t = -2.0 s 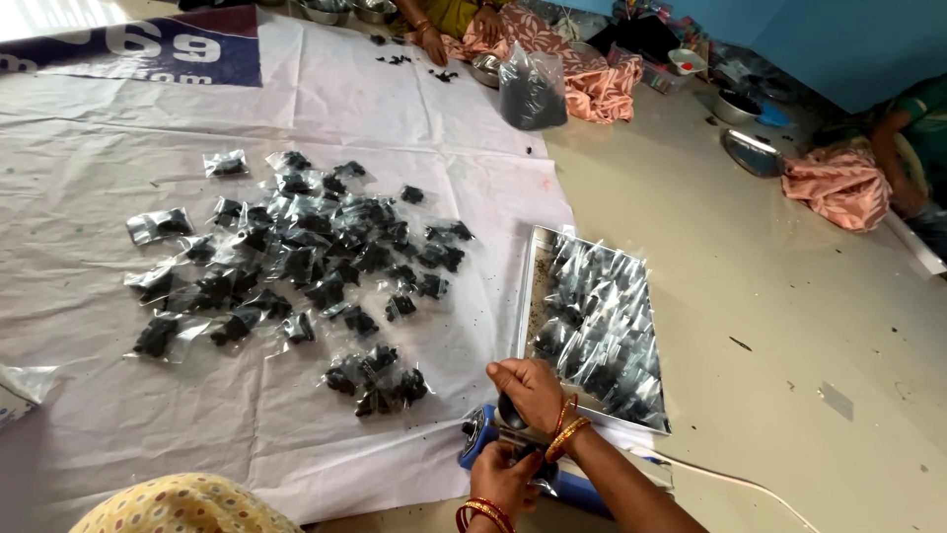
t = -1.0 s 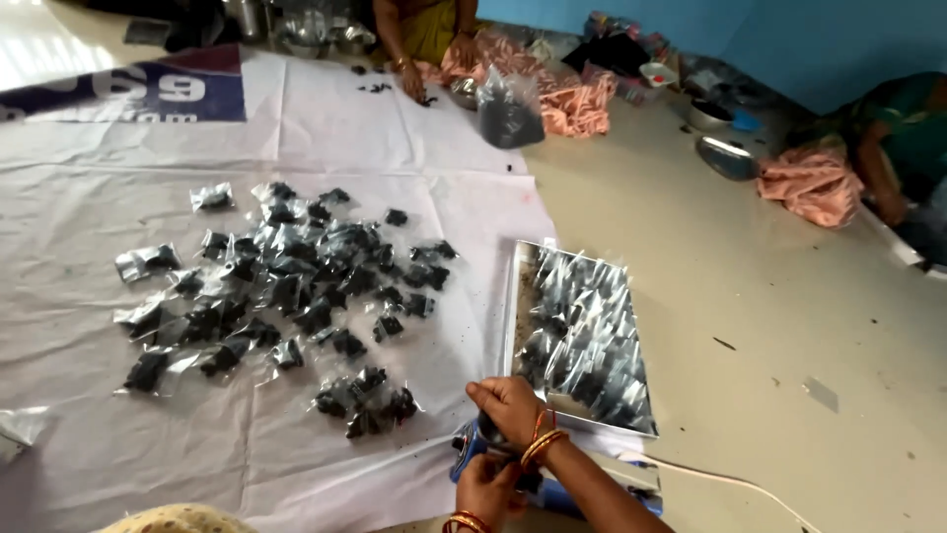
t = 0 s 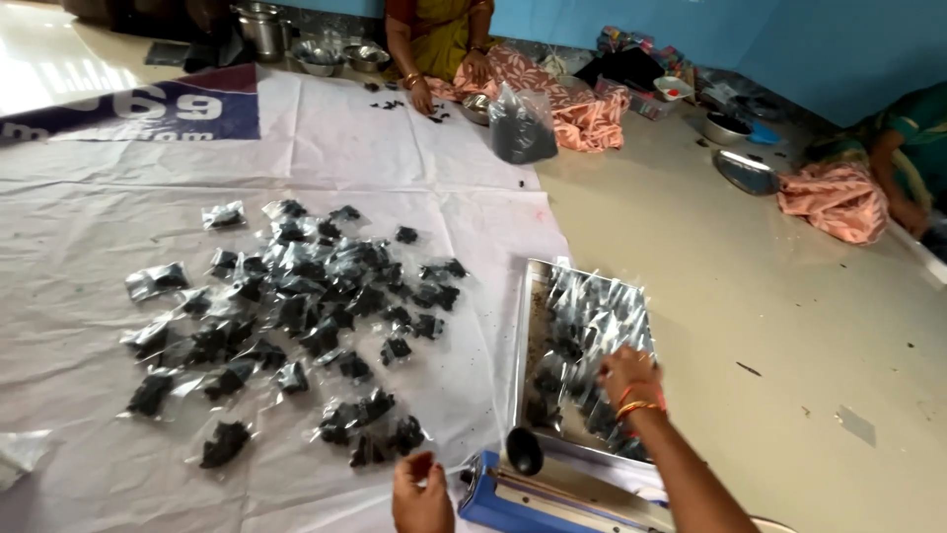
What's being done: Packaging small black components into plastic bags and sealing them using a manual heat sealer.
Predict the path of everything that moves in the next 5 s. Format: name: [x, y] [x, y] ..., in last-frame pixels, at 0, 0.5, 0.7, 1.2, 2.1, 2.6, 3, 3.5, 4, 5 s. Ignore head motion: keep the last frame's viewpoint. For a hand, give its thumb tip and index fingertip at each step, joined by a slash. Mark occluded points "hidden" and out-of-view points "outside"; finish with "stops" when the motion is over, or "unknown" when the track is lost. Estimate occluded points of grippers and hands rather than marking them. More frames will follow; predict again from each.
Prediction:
blue heat sealer with black-knobbed lever: [570, 500] [570, 500] [570, 500] [570, 500] outside [560, 523] [569, 521] stops
small clear bag of black components: [613, 376] outside outside [520, 531] [515, 523] [511, 519] [512, 517] [481, 492] [355, 480] [355, 480]
small clear bag of black components: hidden hidden hidden hidden hidden hidden hidden hidden [645, 447] outside
left hand: [436, 463]/[425, 457] outside/[556, 520] outside/[558, 521] [526, 527]/[524, 510] [527, 515]/[525, 515] [526, 508]/[524, 517] [526, 507]/[527, 522] [474, 478]/[471, 482] [468, 515]/[467, 518] outside/[551, 532]
right hand: [603, 378]/[606, 367] [619, 512]/[620, 494] outside/[570, 524] [549, 523]/[573, 506] [521, 426]/[529, 429] [468, 435]/[493, 452] [464, 436]/[488, 450] [598, 387]/[598, 385] [646, 462]/[655, 455] outside/[578, 532]

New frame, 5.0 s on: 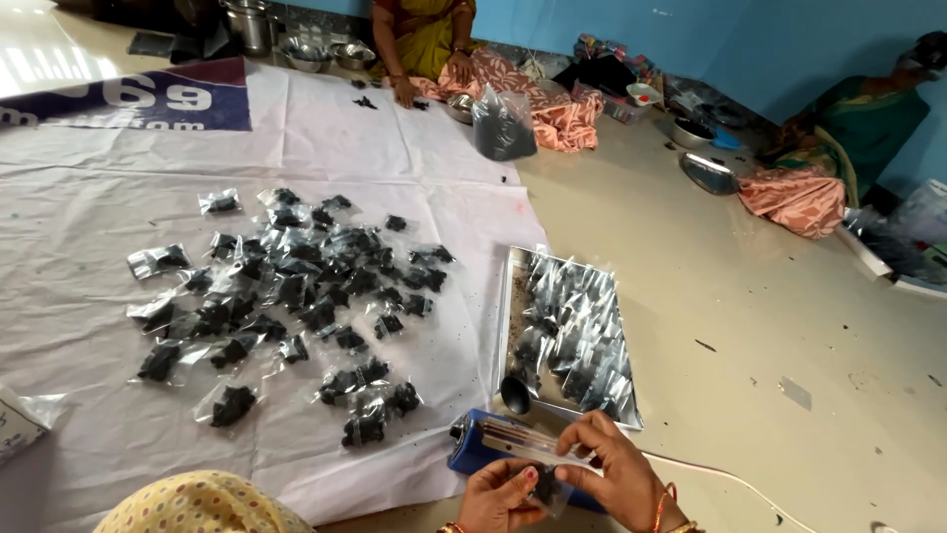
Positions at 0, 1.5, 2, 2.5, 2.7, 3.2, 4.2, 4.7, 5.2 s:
small clear bag of black components: [549, 483] [505, 458] [500, 446] [496, 447] [498, 445] [408, 408] stops
small clear bag of black components: hidden hidden hidden hidden hidden [613, 393] [543, 478] [537, 487] [532, 474]
left hand: [530, 473]/[537, 470] [514, 464]/[510, 465] [519, 454]/[515, 453] [512, 453]/[513, 457] [508, 451]/[510, 453] [432, 446]/[420, 461] [538, 476]/[547, 464] [533, 470]/[548, 466] [529, 466]/[544, 456]
right hand: [555, 476]/[561, 454] [482, 357]/[497, 378] [459, 372]/[485, 392] [453, 376]/[472, 393] [468, 370]/[487, 386] [622, 402]/[620, 384] [554, 464]/[564, 437] [545, 482]/[538, 470] [546, 467]/[536, 452]

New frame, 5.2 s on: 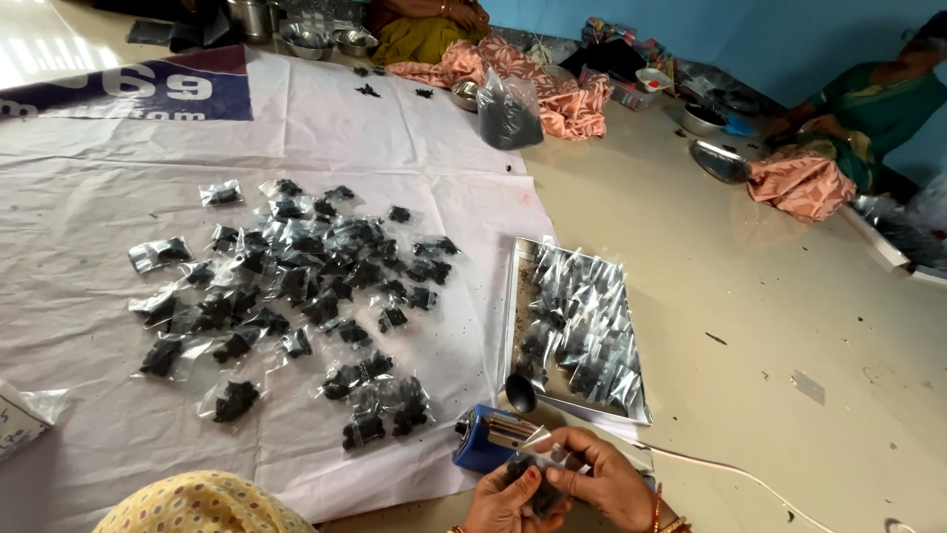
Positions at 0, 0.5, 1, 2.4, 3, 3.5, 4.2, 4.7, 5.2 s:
small clear bag of black components: [534, 477] [537, 483] [520, 478] [504, 462] [405, 406] [364, 398] stops
small clear bag of black components: hidden hidden hidden hidden [600, 386] [623, 428] [542, 475] [538, 482] [531, 473]
left hand: [532, 469]/[546, 458] [535, 475]/[546, 468] [528, 475]/[528, 471] [512, 454]/[515, 461] [417, 429]/[411, 442] [544, 486]/[544, 477] [542, 478]/[550, 467] [541, 482]/[549, 461] [526, 471]/[531, 467]
right hand: [549, 471]/[538, 455] [548, 485]/[551, 487] [566, 426]/[571, 422] [467, 372]/[486, 395] [605, 379]/[614, 362] [639, 431]/[650, 429] [552, 508]/[541, 473] [551, 495]/[537, 471] [557, 472]/[561, 450]

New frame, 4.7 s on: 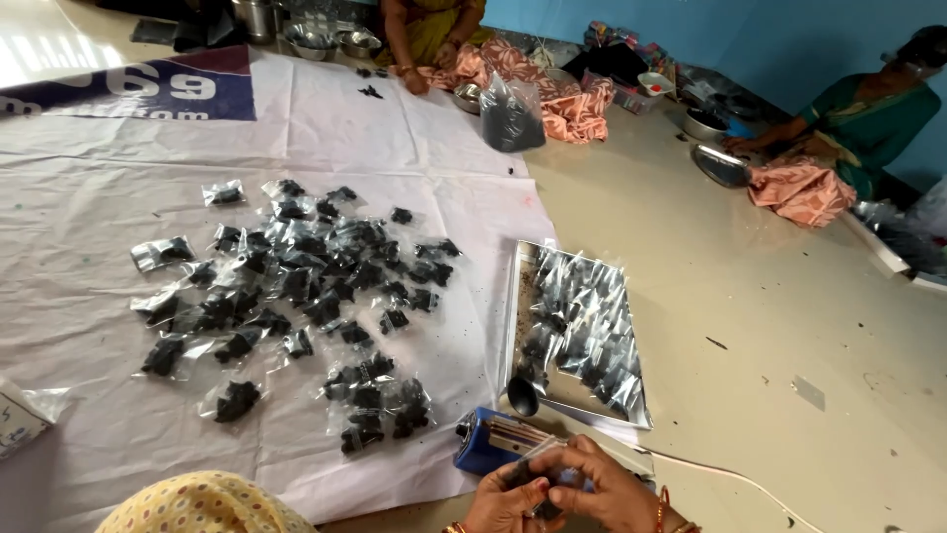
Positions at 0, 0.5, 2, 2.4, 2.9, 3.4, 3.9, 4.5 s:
small clear bag of black components: [536, 481] [529, 473] [519, 460] [512, 459] [524, 455] [375, 404] stops
small clear bag of black components: hidden hidden hidden hidden hidden [623, 387] [566, 481] [541, 493]
left hand: [539, 481]/[547, 461] [524, 470]/[529, 466] [519, 453]/[521, 461] [517, 451]/[519, 460] [516, 447]/[516, 456] [436, 443]/[413, 457] [555, 484]/[564, 474] [545, 486]/[549, 475]
right hand: [549, 494]/[535, 470] [555, 472]/[559, 450] [451, 358]/[478, 382] [448, 363]/[465, 385] [488, 353]/[494, 372] [630, 392]/[638, 388] [591, 463]/[589, 452] [560, 498]/[538, 471]

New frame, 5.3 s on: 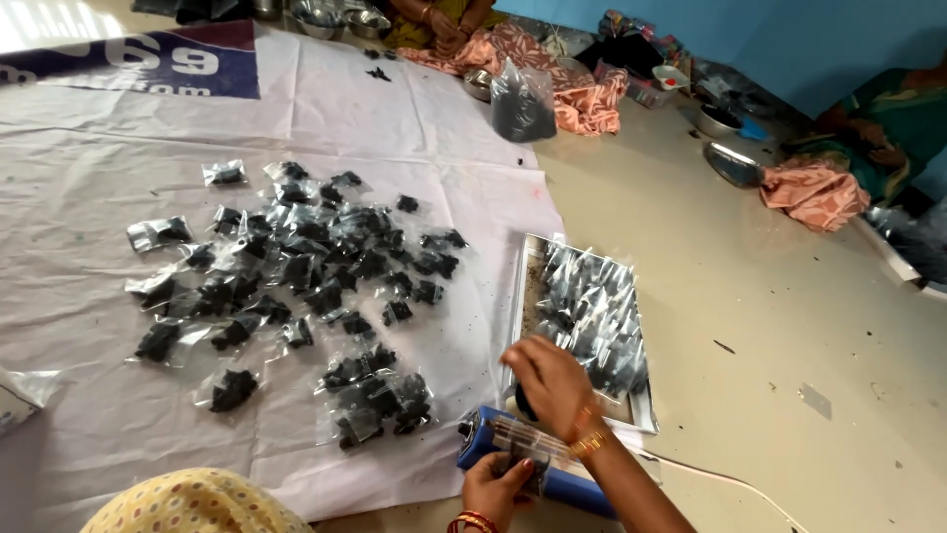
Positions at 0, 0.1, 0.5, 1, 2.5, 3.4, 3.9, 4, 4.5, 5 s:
small clear bag of black components: [521, 459] [519, 459] [511, 454] [506, 456] [406, 339] stops
small clear bag of black components: hidden hidden hidden hidden [645, 434] [542, 488] [521, 460] [520, 461] [509, 451] [518, 454]
left hand: [527, 461]/[522, 459] [528, 458]/[521, 457] [530, 452]/[519, 457] [517, 453]/[519, 457] [560, 491]/[562, 479] [529, 464]/[530, 470] [526, 450]/[520, 456] [525, 448]/[518, 457] [518, 447]/[515, 457] [512, 445]/[510, 449]
right hand: [514, 353]/[518, 357] [487, 348]/[499, 371] [450, 359]/[482, 387] [452, 361]/[474, 390] [654, 424]/[663, 421] [558, 445]/[559, 437] [491, 348]/[508, 386] [482, 353]/[500, 391] [464, 368]/[481, 398] [482, 363]/[493, 388]

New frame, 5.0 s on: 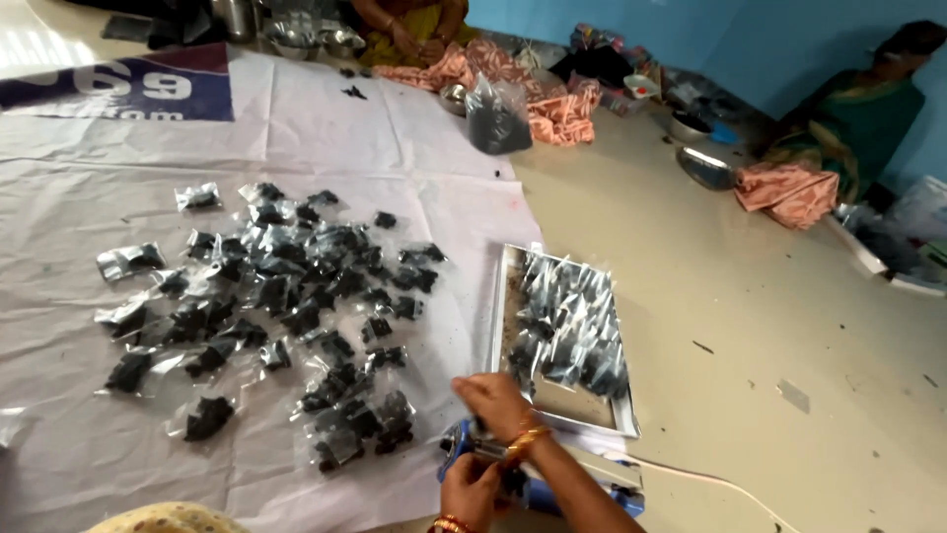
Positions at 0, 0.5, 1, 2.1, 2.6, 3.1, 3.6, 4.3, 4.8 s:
small clear bag of black components: [499, 471] [402, 457] stops
small clear bag of black components: hidden [535, 370] [580, 401] [532, 484] [537, 513] [525, 496] [525, 494] [520, 482] [507, 481]
left hand: [499, 461]/[498, 465] [430, 473]/[386, 480] [538, 501]/[539, 503] [537, 486]/[547, 475] [532, 486]/[534, 482] [514, 475]/[520, 480] [523, 487]/[523, 487] [521, 469]/[523, 474] [520, 476]/[523, 478]
right hand: [462, 380]/[475, 405] [535, 380]/[543, 371] [589, 408]/[595, 399] [547, 503]/[533, 480] [558, 506]/[551, 511] [548, 479]/[551, 467] [563, 452]/[566, 439] [470, 382]/[491, 414] [458, 398]/[483, 417]

